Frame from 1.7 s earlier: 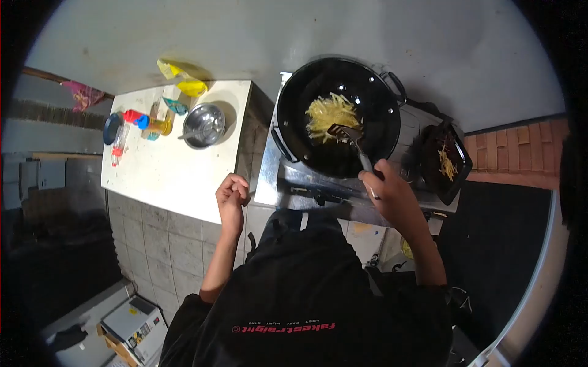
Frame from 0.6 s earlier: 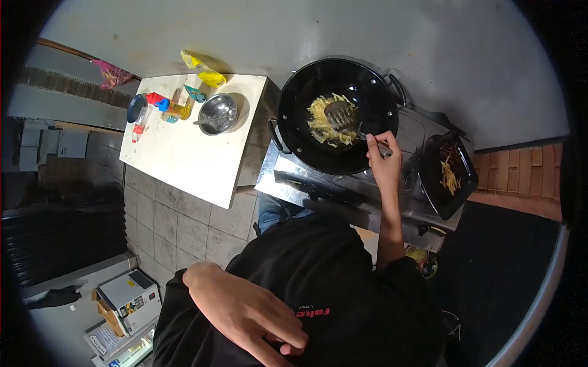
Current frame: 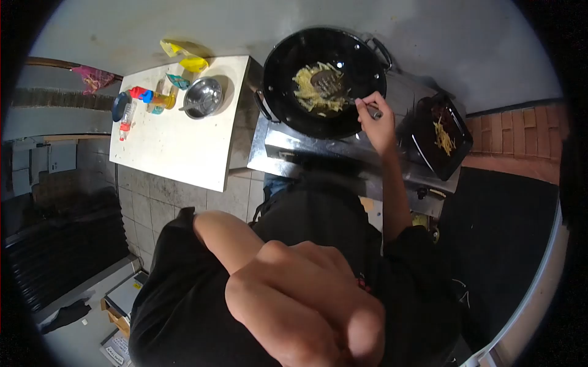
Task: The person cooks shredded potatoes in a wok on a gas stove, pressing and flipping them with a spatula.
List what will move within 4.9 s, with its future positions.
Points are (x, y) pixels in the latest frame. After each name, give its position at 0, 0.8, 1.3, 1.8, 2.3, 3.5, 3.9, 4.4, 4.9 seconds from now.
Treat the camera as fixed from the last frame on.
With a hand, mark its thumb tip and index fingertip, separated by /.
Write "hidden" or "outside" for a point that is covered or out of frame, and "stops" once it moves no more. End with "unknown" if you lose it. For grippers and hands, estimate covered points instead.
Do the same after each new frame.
metal slotted spatula: (345, 97) (342, 96) (351, 87) (341, 96) (345, 75) (368, 74) (366, 89) (354, 77) (370, 69)
left hand: (408, 338)/(338, 322) (287, 346)/(293, 328) (291, 143)/(287, 143) (268, 116)/(259, 98) (275, 120)/(258, 100) (273, 129)/(260, 111) (269, 138)/(258, 122) (258, 145)/(249, 133) (262, 142)/(253, 127)
right hand: (357, 101)/(364, 107) (354, 98)/(359, 106) (367, 93)/(370, 101) (358, 96)/(361, 106) (360, 92)/(362, 90) (374, 96)/(376, 92) (371, 99)/(373, 97) (357, 95)/(358, 91) (375, 55)/(382, 63)

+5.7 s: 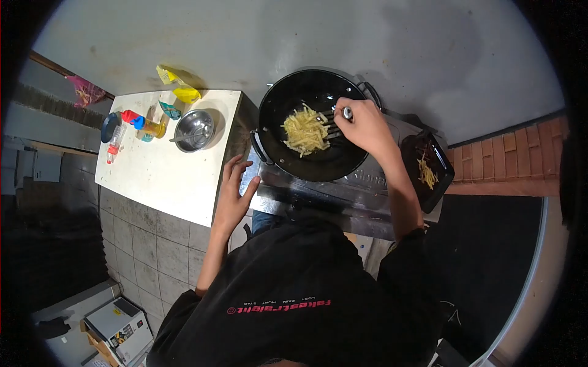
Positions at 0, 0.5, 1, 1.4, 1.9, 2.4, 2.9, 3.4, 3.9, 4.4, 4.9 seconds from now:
metal slotted spatula: (336, 120) (353, 122) (339, 143) (338, 143) (338, 129) (344, 124) (344, 132) (310, 151) (307, 150) (323, 140) (304, 136)
right hand: (340, 115)/(342, 113) (366, 129)/(366, 132) (348, 144)/(352, 151) (346, 143)/(354, 149) (345, 156)/(343, 149) (352, 156)/(347, 146) (358, 142)/(356, 143) (316, 179)/(312, 170) (310, 177)/(307, 166) (341, 148)/(342, 151) (314, 150)/(317, 147)

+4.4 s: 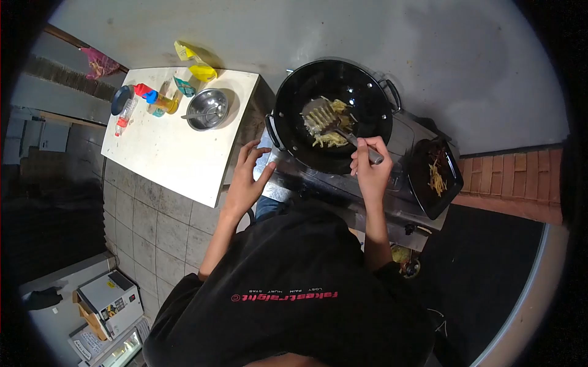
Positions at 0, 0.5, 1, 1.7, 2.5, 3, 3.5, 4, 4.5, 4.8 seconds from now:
metal slotted spatula: (341, 132) (322, 126) (355, 125) (345, 161) (355, 140) (351, 139) (347, 138) (353, 138) (349, 115) (343, 110)
right hand: (358, 142)/(358, 145) (331, 141)/(334, 139) (370, 131)/(369, 137) (358, 198)/(352, 187) (373, 147)/(371, 151) (365, 146)/(363, 151) (359, 146)/(361, 152) (364, 142)/(365, 148) (360, 129)/(364, 127) (353, 131)/(357, 127)

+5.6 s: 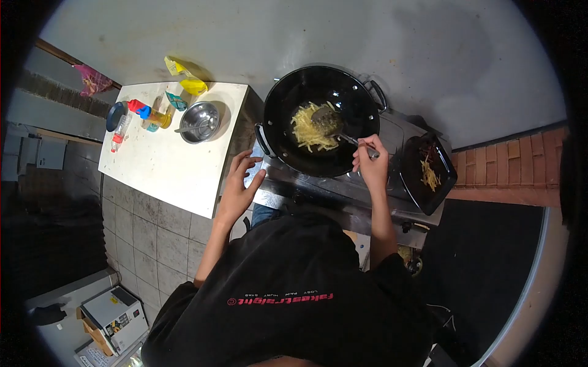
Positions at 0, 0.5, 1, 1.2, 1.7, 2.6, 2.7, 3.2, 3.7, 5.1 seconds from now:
metal slotted spatula: (345, 136) (346, 134) (327, 119) (339, 127) (345, 136) (337, 128) (337, 134) (330, 139) (334, 134) (348, 119)
right hand: (360, 140)/(360, 144) (359, 140)/(359, 143) (334, 140)/(337, 136) (349, 139)/(352, 139) (356, 145)/(359, 149) (347, 137)/(350, 141) (347, 139)/(349, 144) (340, 143)/(344, 148) (345, 140)/(347, 144) (353, 141)/(353, 137)

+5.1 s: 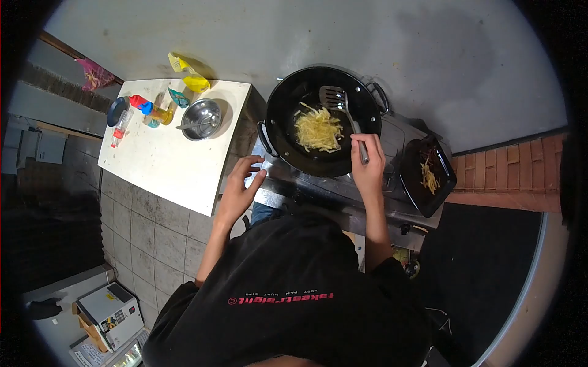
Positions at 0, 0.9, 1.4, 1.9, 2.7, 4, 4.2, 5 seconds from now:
metal slotted spatula: (351, 119) (342, 112) (344, 113) (363, 117) (366, 112) (358, 127) (352, 140) (346, 154)
right hand: (355, 141)/(356, 137) (344, 140)/(343, 133) (347, 139)/(347, 134) (363, 96)/(372, 102) (367, 97)/(373, 100) (387, 132)/(381, 134) (390, 152)/(383, 150) (377, 170)/(369, 173)

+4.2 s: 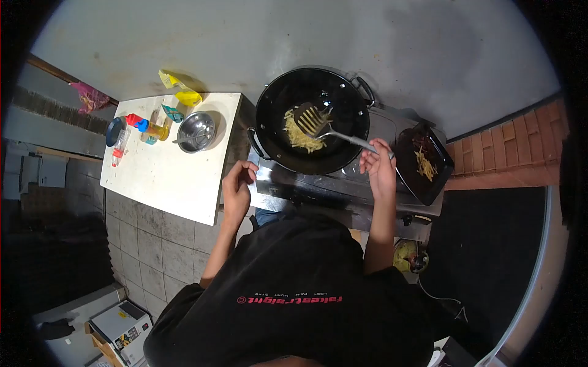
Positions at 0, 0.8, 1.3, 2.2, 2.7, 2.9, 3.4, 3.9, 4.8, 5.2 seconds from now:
metal slotted spatula: (339, 135) (335, 149) (327, 142) (320, 137) (318, 142) (319, 141) (325, 139) (334, 118) (336, 132) (336, 122)
left hand: (244, 188)/(255, 168) (254, 196)/(270, 182) (243, 201)/(258, 185) (236, 190)/(249, 173) stops
right hand: (378, 142)/(372, 142) (367, 161)/(359, 165) (335, 156)/(334, 163) (330, 160)/(329, 156) (335, 147)/(333, 150) (334, 146)/(332, 149) (339, 143)/(338, 145) (343, 139)/(344, 138) (348, 137)/(347, 141) (343, 140)/(345, 140)

